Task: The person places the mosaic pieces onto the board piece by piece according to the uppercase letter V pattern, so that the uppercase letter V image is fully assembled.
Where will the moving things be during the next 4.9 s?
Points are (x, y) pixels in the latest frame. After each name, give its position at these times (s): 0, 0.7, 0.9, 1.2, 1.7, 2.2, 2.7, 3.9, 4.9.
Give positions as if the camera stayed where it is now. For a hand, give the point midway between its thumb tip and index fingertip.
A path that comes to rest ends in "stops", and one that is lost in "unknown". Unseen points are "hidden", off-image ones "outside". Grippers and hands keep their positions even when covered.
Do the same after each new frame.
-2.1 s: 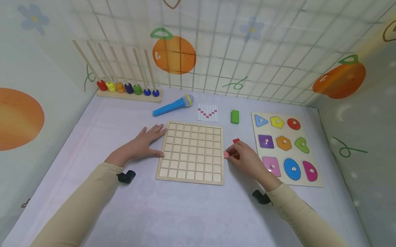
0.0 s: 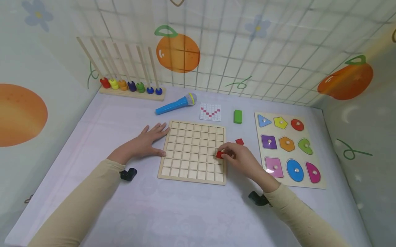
red square mosaic tile: (220, 154) (204, 160) (198, 162) (195, 164) stops
right hand: (219, 154) (202, 160) (198, 162) (194, 165) (192, 166) (192, 166) (192, 167) (203, 162) (232, 160)

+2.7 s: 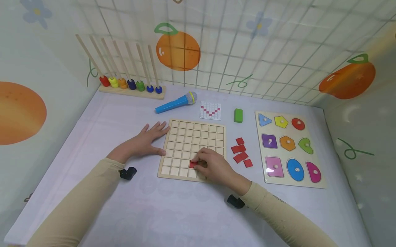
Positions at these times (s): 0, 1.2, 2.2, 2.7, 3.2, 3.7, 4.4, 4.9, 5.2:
red square mosaic tile: (238, 158) (238, 158) (238, 158) (236, 159) (233, 159) (233, 159) (230, 156) (220, 154) (213, 154)
right hand: (192, 166) (203, 161) (232, 159) (232, 159) (231, 160) (231, 161) (229, 155) (220, 154) (213, 154)

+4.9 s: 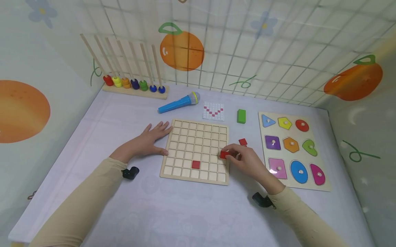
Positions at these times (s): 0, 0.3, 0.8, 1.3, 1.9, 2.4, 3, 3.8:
red square mosaic tile: (223, 154) (216, 154) (203, 155) (192, 157) (187, 155) stops
right hand: (223, 155) (216, 155) (203, 156) (192, 157) (188, 156) stops

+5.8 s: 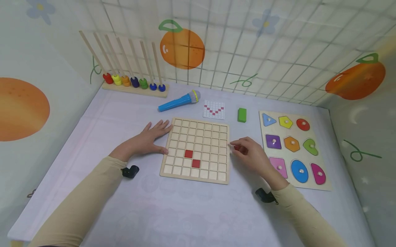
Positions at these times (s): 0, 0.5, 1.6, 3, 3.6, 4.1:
red square mosaic tile: (238, 148) (237, 148) (237, 150) (223, 147) (210, 146) (201, 144)
right hand: (230, 148) (235, 147) (234, 151) (223, 147) (209, 147) (200, 145)

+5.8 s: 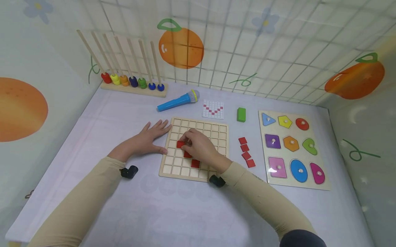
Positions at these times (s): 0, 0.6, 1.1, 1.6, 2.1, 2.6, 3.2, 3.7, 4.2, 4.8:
right hand: (180, 145) (180, 145) (180, 143) (186, 145) (198, 148) (216, 151) (237, 153) (243, 154) (239, 155) (237, 155)

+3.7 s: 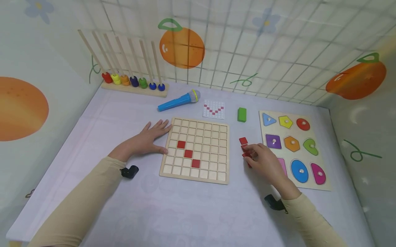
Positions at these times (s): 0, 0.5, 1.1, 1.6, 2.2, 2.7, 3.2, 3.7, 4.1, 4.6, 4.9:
red square mosaic tile: (246, 155) (242, 155) (239, 155) (239, 155) (237, 153) (232, 148) (223, 147) (210, 143) (201, 139) (190, 138) (184, 136)
right hand: (244, 154) (239, 155) (238, 155) (237, 156) (236, 153) (232, 148) (223, 146) (210, 142) (200, 139) (189, 137) (183, 135)

